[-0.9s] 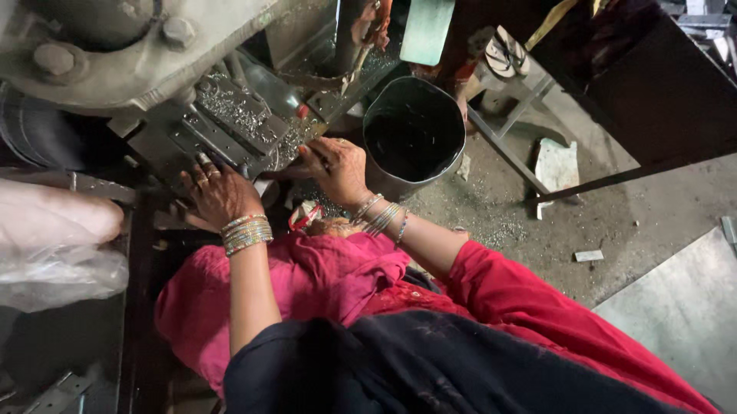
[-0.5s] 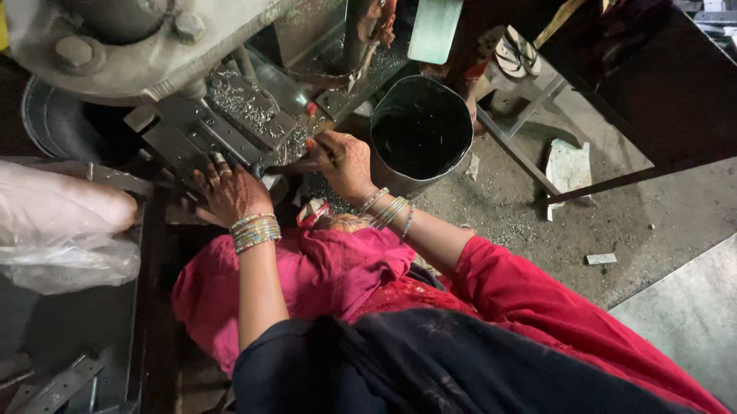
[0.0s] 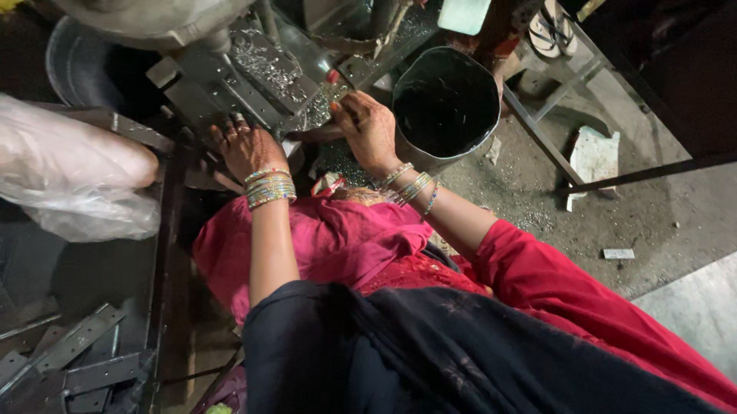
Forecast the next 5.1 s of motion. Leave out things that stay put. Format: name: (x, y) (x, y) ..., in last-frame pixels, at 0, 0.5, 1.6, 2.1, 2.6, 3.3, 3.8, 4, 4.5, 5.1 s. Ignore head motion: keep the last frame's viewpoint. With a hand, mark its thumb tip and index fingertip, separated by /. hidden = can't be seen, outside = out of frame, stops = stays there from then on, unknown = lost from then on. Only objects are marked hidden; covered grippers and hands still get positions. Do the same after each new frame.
metal press lever handle: (318, 135) (323, 136) (330, 152) (310, 132) (309, 134) (311, 145) (305, 141) (302, 142) (330, 164) (318, 160)
grey steel hinge: (225, 107) (229, 108) (227, 114) (223, 99) (217, 105) (219, 108) (215, 96) (215, 93) (213, 103) (194, 82)
left hand: (260, 129)/(251, 122) (259, 116)/(257, 121) (272, 139)/(255, 126) (261, 120)/(251, 116) (262, 126)/(250, 127) (255, 126)/(242, 119) (248, 109)/(236, 101) (248, 109)/(238, 105) (246, 118)/(235, 107) (227, 90)/(213, 82)
right hand: (332, 107)/(340, 105) (336, 130)/(341, 117) (352, 169)/(361, 157) (311, 135)/(325, 118) (311, 137)/(326, 124) (325, 161)/(351, 154) (316, 141)/(337, 138) (309, 133)/(326, 130) (345, 173)/(361, 167) (333, 163)/(356, 161)

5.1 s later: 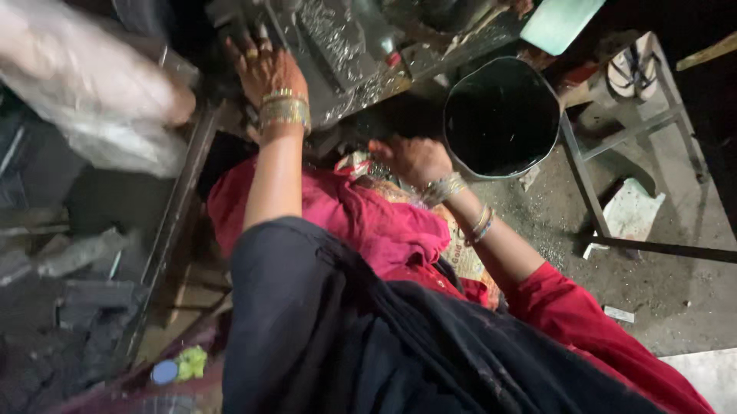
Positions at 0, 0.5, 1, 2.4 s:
metal press lever handle: (357, 143) (384, 155) (351, 118) (372, 105)
grey steel hinge: (256, 28) (258, 42) (104, 251) hidden
left hand: (286, 45)/(274, 32) (286, 67)/(282, 54) (149, 251)/(131, 250) (97, 187)/(96, 189)
right hand: (372, 151)/(395, 155) (387, 175)/(393, 172) (360, 112)/(375, 119) (399, 79)/(406, 90)

